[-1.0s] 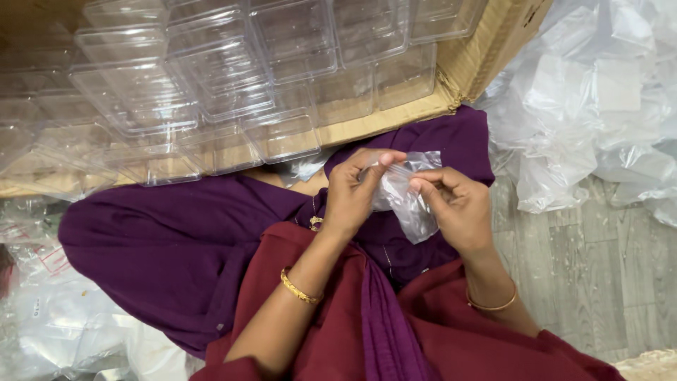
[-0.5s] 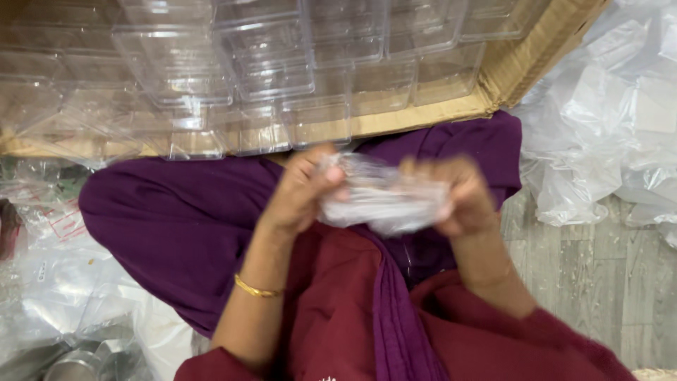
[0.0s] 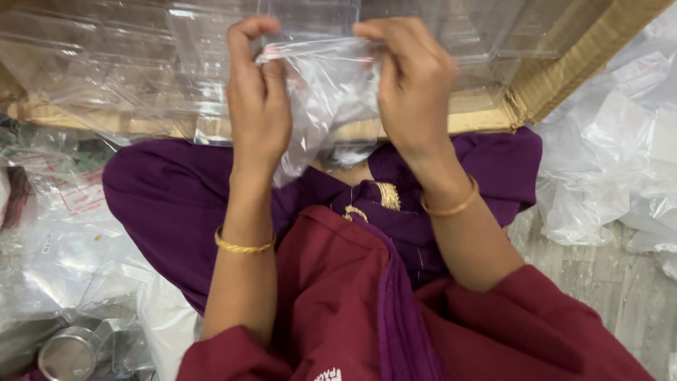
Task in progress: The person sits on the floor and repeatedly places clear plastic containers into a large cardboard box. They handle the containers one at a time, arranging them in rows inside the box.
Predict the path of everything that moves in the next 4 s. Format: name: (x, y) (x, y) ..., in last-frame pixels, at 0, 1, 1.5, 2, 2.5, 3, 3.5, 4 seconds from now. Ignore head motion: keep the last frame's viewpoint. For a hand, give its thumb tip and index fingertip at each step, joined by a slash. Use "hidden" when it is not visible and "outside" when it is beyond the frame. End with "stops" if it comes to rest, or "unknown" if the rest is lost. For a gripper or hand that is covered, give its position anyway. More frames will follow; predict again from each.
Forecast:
clear plastic bag: (317, 95) (369, 184) (363, 168) (401, 232) hidden hidden hidden hidden
clear plastic bag: hidden hidden hidden hidden (423, 223) (403, 213) (394, 212) (390, 214)
left hand: (269, 58)/(264, 14) (331, 107)/(338, 105) (319, 81)/(328, 82) (396, 112)/(400, 111) (407, 145)/(427, 146) (393, 152)/(402, 150) (375, 159)/(382, 155) (370, 178)/(373, 159)
right hand: (389, 45)/(367, 20) (408, 99)/(401, 90) (415, 75)/(411, 64) (454, 170)/(418, 131) (628, 119)/(662, 107) (415, 184)/(413, 175) (401, 186)/(400, 179) (383, 194)/(378, 182)

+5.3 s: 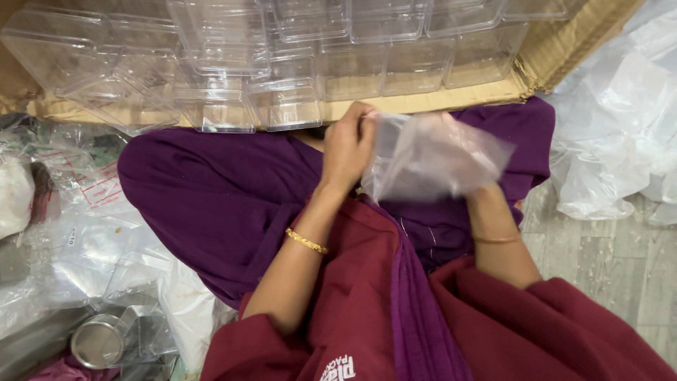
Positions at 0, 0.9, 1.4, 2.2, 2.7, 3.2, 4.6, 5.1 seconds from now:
bunch of whitish plastic bags: hidden (374, 134) (333, 171) (296, 214) (241, 139) (284, 168) (366, 188) (297, 179)
clear plastic bag: hidden hidden hidden (283, 170) outside (328, 97) hidden hidden
left hand: (376, 116)/(375, 111) (351, 148)/(348, 143) (306, 162)/(304, 139) (220, 151)/(236, 171) (199, 33)/(189, 8) (256, 97)/(255, 88) (367, 142)/(360, 139) (292, 138)/(281, 130)
right hand: (429, 141)/(422, 135) (434, 147)/(464, 97) (343, 178)/(338, 163) (321, 141)/(310, 139) (313, 49)/(301, 5) (327, 84)/(320, 81) (396, 148)/(389, 132) (384, 106)/(376, 102)

